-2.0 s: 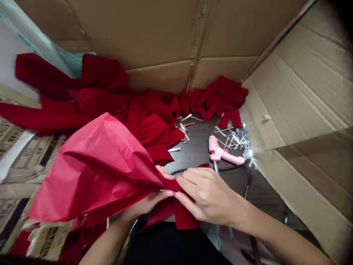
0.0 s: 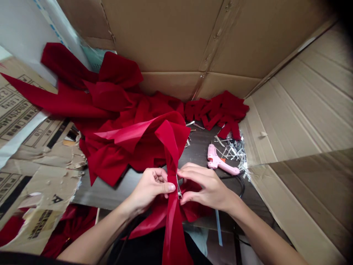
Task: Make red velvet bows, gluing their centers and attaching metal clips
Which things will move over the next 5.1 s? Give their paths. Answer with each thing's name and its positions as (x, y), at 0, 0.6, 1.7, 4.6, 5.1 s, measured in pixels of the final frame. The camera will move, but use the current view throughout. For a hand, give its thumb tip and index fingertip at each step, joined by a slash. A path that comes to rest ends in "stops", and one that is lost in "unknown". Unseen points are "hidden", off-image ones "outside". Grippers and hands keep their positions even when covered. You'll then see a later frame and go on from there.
red velvet bow with metal clip: (171, 180) (170, 180) (109, 155) hidden hidden
red velvet bow with gold tie: (119, 155) (119, 155) hidden (133, 137) (118, 106)
left hand: (177, 189)/(168, 186) (177, 187)/(169, 185) (130, 169)/(127, 161) (132, 141)/(130, 138) (112, 96)/(107, 98)
right hand: (181, 206)/(174, 175) (180, 206)/(173, 174) (179, 184)/(172, 168) unknown

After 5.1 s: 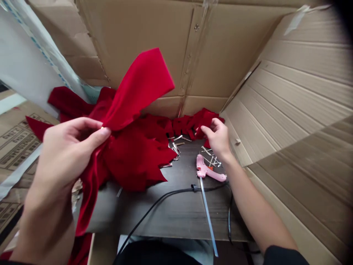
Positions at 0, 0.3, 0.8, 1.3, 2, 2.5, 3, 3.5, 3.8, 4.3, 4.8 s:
red velvet bow with gold tie: (116, 132) (135, 147) (157, 164) (158, 167) (161, 165) (162, 163) (161, 163) (167, 164) (168, 166) stops
small red velvet strip: hidden (196, 130) (178, 149) (183, 149) (177, 162) (186, 152) (191, 161) (185, 166) (182, 165) stops
right hand: (202, 125)/(203, 124) (191, 133)/(192, 130) (175, 150)/(172, 149) (181, 151)/(180, 151) (178, 162)/(180, 159) (189, 152)/(192, 150) (184, 156)/(191, 160) (183, 170)/(179, 163) (178, 167)/(178, 161) (176, 164)/(178, 163) (176, 165)/(176, 163)

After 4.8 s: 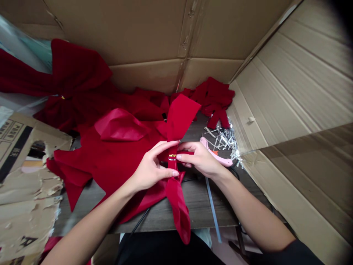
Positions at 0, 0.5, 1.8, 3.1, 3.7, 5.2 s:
left hand: (179, 175)/(178, 142) (174, 161)/(177, 139) (178, 170)/(177, 147) stops

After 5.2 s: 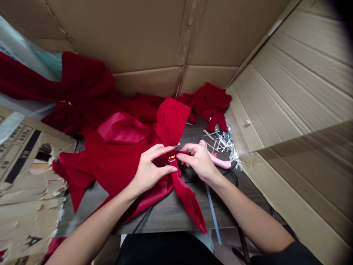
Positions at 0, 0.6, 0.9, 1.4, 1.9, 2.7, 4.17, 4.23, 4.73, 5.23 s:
red velvet bow with gold tie: (169, 160) (168, 160) (168, 160) (169, 160) (171, 161) (172, 154) (173, 155) (173, 155) (174, 155) (170, 155)
small red velvet strip: (175, 154) (177, 154) (175, 156) (172, 159) (171, 159) (168, 155) (169, 157) (169, 157) (174, 160) (178, 162)
left hand: (178, 169)/(175, 148) (177, 166)/(175, 146) (177, 167)/(174, 146) (178, 169)/(177, 149) (181, 172)/(173, 149) (180, 164)/(175, 154) (179, 163)/(175, 159) (179, 163)/(175, 160) (180, 164)/(171, 166) (177, 165)/(175, 166)
right hand: (175, 155)/(179, 157) (174, 156)/(180, 156) (176, 158)/(178, 158) (171, 162)/(177, 155) (171, 160)/(171, 157) (175, 157)/(179, 157) (176, 157)/(182, 165) (176, 158)/(183, 165) (179, 159)/(184, 163) (182, 159)/(181, 162)

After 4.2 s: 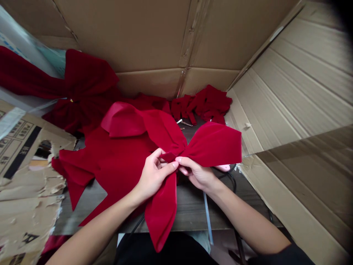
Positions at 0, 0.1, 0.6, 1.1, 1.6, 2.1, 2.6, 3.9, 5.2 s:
red velvet bow with gold tie: (174, 155) (174, 155) (174, 155) (171, 154) (169, 155) (170, 154) (172, 158) (167, 160) (167, 161)
small red velvet strip: (170, 157) (170, 157) (174, 160) (178, 162) (181, 166) (183, 168) (173, 157) (171, 159) (173, 164)
left hand: (180, 163)/(176, 159) (180, 163)/(176, 159) (181, 164)/(172, 165) (177, 165)/(176, 166) (175, 168)/(181, 170) (176, 171)/(186, 172) (174, 162)/(168, 157) (171, 157)/(172, 162) (177, 166)/(171, 162)
right hand: (177, 157)/(183, 165) (177, 157)/(184, 165) (180, 159)/(184, 163) (183, 159)/(182, 162) (181, 155)/(176, 157) (180, 154)/(177, 155) (176, 156)/(178, 152) (172, 161)/(179, 158) (174, 165)/(181, 161)

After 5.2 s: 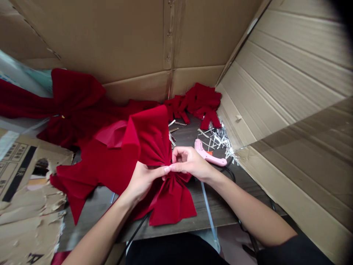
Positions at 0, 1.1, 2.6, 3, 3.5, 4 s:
small red velvet strip: (167, 168) (166, 166) (166, 162) (166, 163) (158, 160) (160, 160)
left hand: (171, 169)/(166, 166) (167, 163)/(164, 166) (166, 165)/(161, 160) (170, 170)/(162, 157) (167, 163)/(159, 154) (166, 162)/(164, 153)
right hand: (168, 169)/(176, 163) (166, 169)/(171, 163) (170, 160)/(169, 159) (169, 161)/(172, 157) (169, 163)/(171, 154) (167, 160)/(171, 153)

